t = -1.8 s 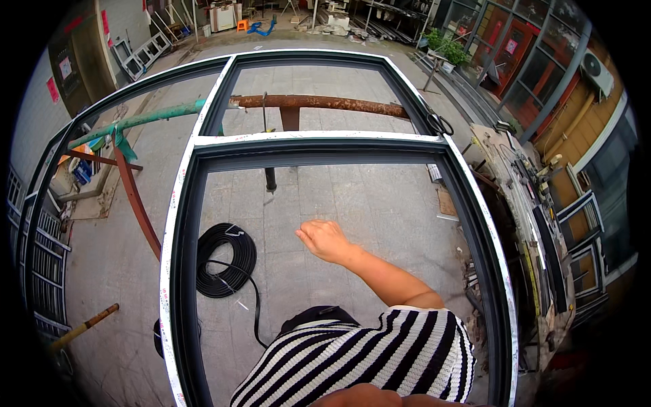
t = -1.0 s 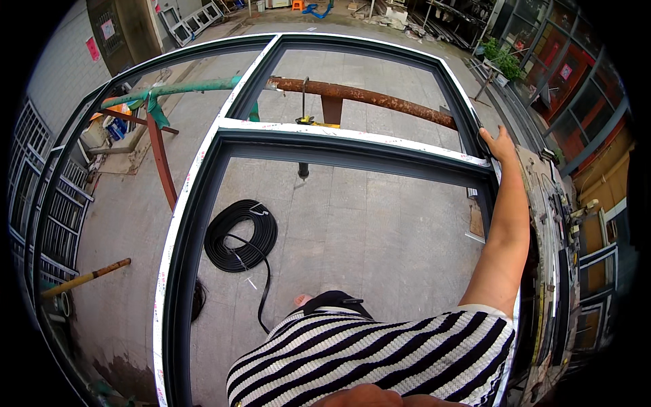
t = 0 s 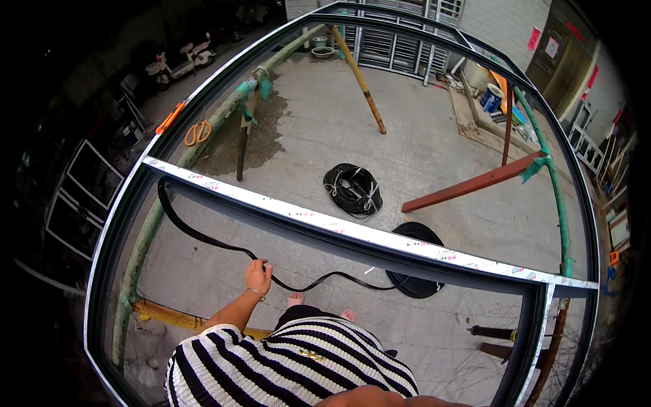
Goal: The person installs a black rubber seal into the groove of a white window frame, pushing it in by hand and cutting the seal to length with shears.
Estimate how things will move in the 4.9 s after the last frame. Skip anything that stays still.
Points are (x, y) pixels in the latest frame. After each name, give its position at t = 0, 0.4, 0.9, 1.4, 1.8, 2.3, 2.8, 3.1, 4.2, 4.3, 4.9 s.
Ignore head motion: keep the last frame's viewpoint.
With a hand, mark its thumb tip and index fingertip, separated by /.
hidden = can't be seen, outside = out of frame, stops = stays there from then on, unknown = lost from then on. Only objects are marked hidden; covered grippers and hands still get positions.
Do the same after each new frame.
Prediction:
large black-handled shears: outside (574, 257) (294, 188) (218, 210) (209, 221) (200, 224) (202, 233) (204, 233) (192, 229) (188, 228) (186, 225)
black rubber seal strip: (244, 251) (199, 243) (184, 234) (135, 215) (148, 197) (156, 191) (153, 190) (155, 187) (149, 189) (151, 187) (146, 202)
left hand: (270, 267)/(265, 262) (186, 250)/(176, 254) (189, 241)/(194, 246) (137, 220)/(131, 214) (150, 199)/(146, 204) (158, 197)/(153, 201) (153, 194)/(150, 196) (156, 194)/(151, 190) (149, 194)/(144, 190) (149, 195)/(145, 187) (145, 209)/(142, 200)
right hand: (536, 372)/(549, 372) (565, 283)/(559, 254) (305, 214)/(290, 184) (222, 222)/(217, 211) (214, 225)/(210, 220) (196, 233)/(200, 224) (199, 246)/(196, 236) (201, 245)/(199, 235) (192, 245)/(190, 229) (187, 243)/(187, 234) (179, 237)/(183, 232)

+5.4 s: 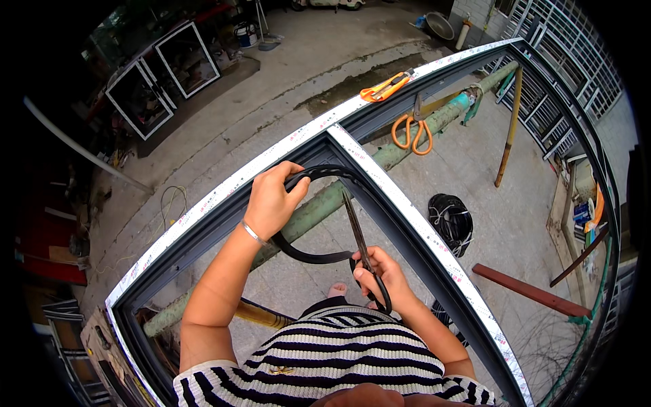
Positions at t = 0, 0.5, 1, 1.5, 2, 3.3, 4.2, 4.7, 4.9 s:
large black-handled shears: (364, 256) (365, 259) (361, 255) (351, 233) (343, 220) (342, 215) (336, 232) stops
black rubber seal strip: (299, 177) (304, 173) (309, 172) (309, 168) (302, 177) (308, 174) (286, 189) stops
left hand: (308, 181)/(298, 172) (307, 175)/(298, 171) (316, 171)/(303, 170) (313, 171)/(305, 165) (308, 183)/(299, 165) (309, 185)/(305, 164) (272, 201)/(276, 189) stops
right hand: (353, 271)/(354, 260) (355, 273)/(355, 261) (351, 269)/(352, 257) (339, 240)/(342, 231) (334, 231)/(343, 218) (327, 223)/(335, 215) (330, 249)/(336, 231) stops

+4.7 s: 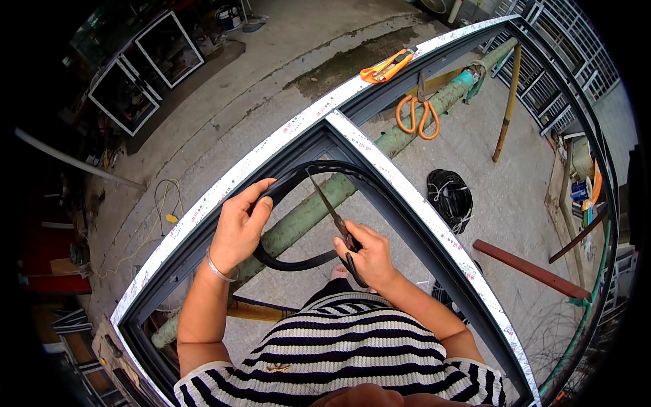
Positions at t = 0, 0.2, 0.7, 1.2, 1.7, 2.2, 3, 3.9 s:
large black-handled shears: (340, 225) (340, 225) (338, 227) (336, 226) (335, 212) (343, 202) (343, 212) (341, 225)
black rubber seal strip: (285, 183) (285, 183) (284, 184) (284, 184) (293, 173) (312, 153) (315, 149) (309, 148)
left hand: (270, 201)/(274, 184) (269, 201)/(274, 184) (268, 201)/(273, 185) (269, 202)/(275, 187) (291, 184)/(290, 164) (307, 168)/(307, 151) (308, 161)/(305, 147) (304, 159)/(300, 147)
right hand: (335, 241)/(340, 222) (335, 241)/(339, 222) (330, 243)/(336, 223) (329, 241)/(334, 222) (328, 222)/(331, 211) (333, 207)/(339, 205) (334, 218)/(339, 232) (335, 235)/(337, 238)

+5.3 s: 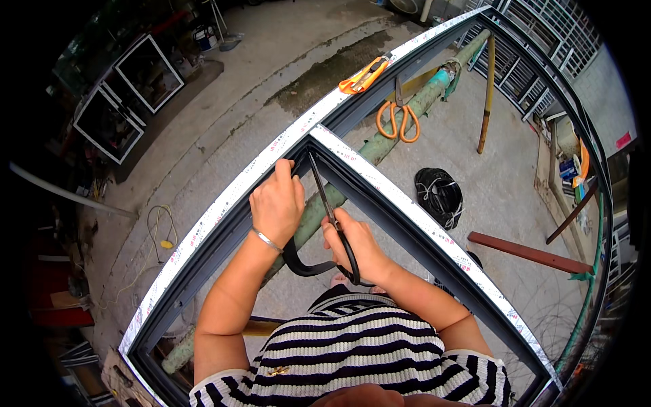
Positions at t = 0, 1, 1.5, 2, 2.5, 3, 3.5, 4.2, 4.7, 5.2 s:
large black-handled shears: (332, 216) (335, 209) (337, 216) (346, 253) (359, 259) (367, 258) (370, 253) (368, 252) (370, 254) (413, 243)
black rubber seal strip: (297, 164) (295, 166) (289, 174) (282, 216) (292, 225) (296, 231) (301, 235) (301, 232) (303, 233) (309, 235)
left hand: (296, 177)/(291, 165) (292, 177)/(288, 164) (293, 186)/(283, 161) (276, 226)/(278, 208) (296, 234)/(289, 217) (301, 238)/(294, 222) (303, 239)/(297, 226) (305, 238)/(298, 226) (306, 238)/(298, 226) (306, 246)/(304, 227)
right hand: (327, 225)/(327, 225) (328, 214)/(334, 224) (328, 220)/(338, 229) (343, 264)/(347, 265) (357, 272)/(361, 274) (364, 274)/(372, 275) (366, 270)/(378, 267) (365, 267)/(378, 265) (368, 267)/(379, 267) (426, 262)/(425, 245)

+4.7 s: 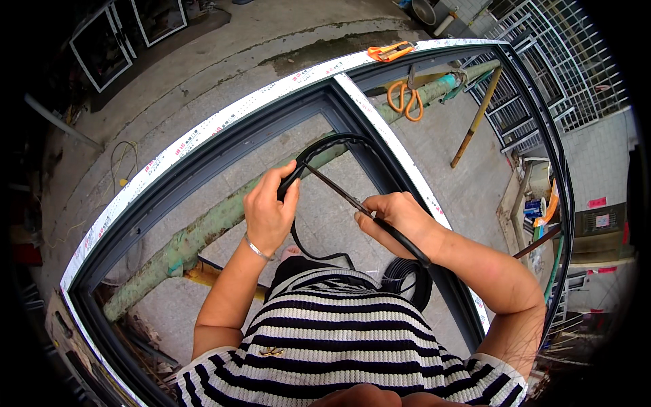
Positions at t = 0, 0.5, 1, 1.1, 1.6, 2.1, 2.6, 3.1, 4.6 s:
large black-handled shears: (361, 208) (406, 204) (382, 138) (375, 135) (367, 129) (365, 129) (364, 129) (363, 126) (418, 231)
black rubber seal strip: (293, 175) (300, 178) (280, 152) (278, 153) (280, 152) (281, 152) (281, 151) (282, 151) (329, 206)
left hand: (295, 181)/(290, 166) (296, 187)/(295, 170) (276, 157)/(284, 145) (276, 157)/(284, 145) (278, 156)/(286, 144) (279, 156)/(286, 144) (279, 155)/(286, 143) (279, 155)/(287, 143) (328, 221)/(343, 215)
right hand: (358, 219)/(365, 224) (415, 226)/(417, 208) (405, 148)/(395, 126) (399, 146)/(389, 125) (392, 133)/(387, 117) (388, 133)/(387, 118) (383, 140)/(386, 120) (386, 132)/(385, 114) (424, 255)/(434, 236)

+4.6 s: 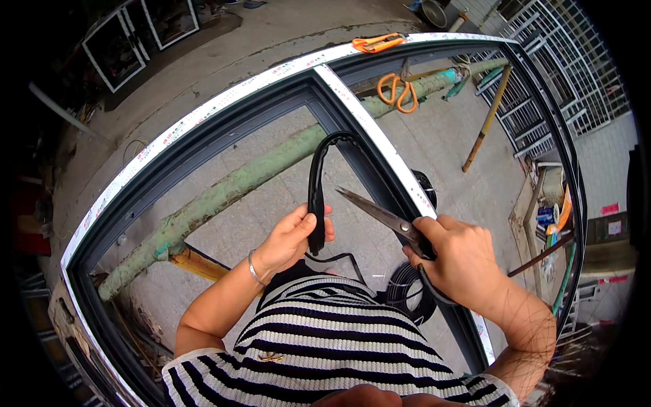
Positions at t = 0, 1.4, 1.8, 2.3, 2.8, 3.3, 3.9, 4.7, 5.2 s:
large black-handled shears: (404, 227) (370, 259) (367, 254) (373, 258) (323, 219) (309, 217) (315, 219) (319, 223) (353, 226)
black rubber seal strip: (315, 198) (329, 207) (327, 206) (320, 210) (301, 206) (300, 192) (301, 200) (301, 208) (273, 186)
left hand: (312, 214)/(330, 209) (338, 226)/(344, 216) (334, 222)/(341, 213) (320, 219)/(333, 211) (295, 213)/(308, 207) (299, 202)/(294, 194) (297, 204)/(292, 193) (281, 206)/(279, 193) (264, 189)/(274, 192)
right hand: (410, 253)/(422, 233) (369, 275)/(385, 268) (376, 274)/(387, 268) (371, 277)/(386, 267) (297, 227)/(312, 210) (287, 221)/(301, 211) (293, 226)/(305, 211) (296, 228)/(309, 212) (346, 251)/(355, 224)

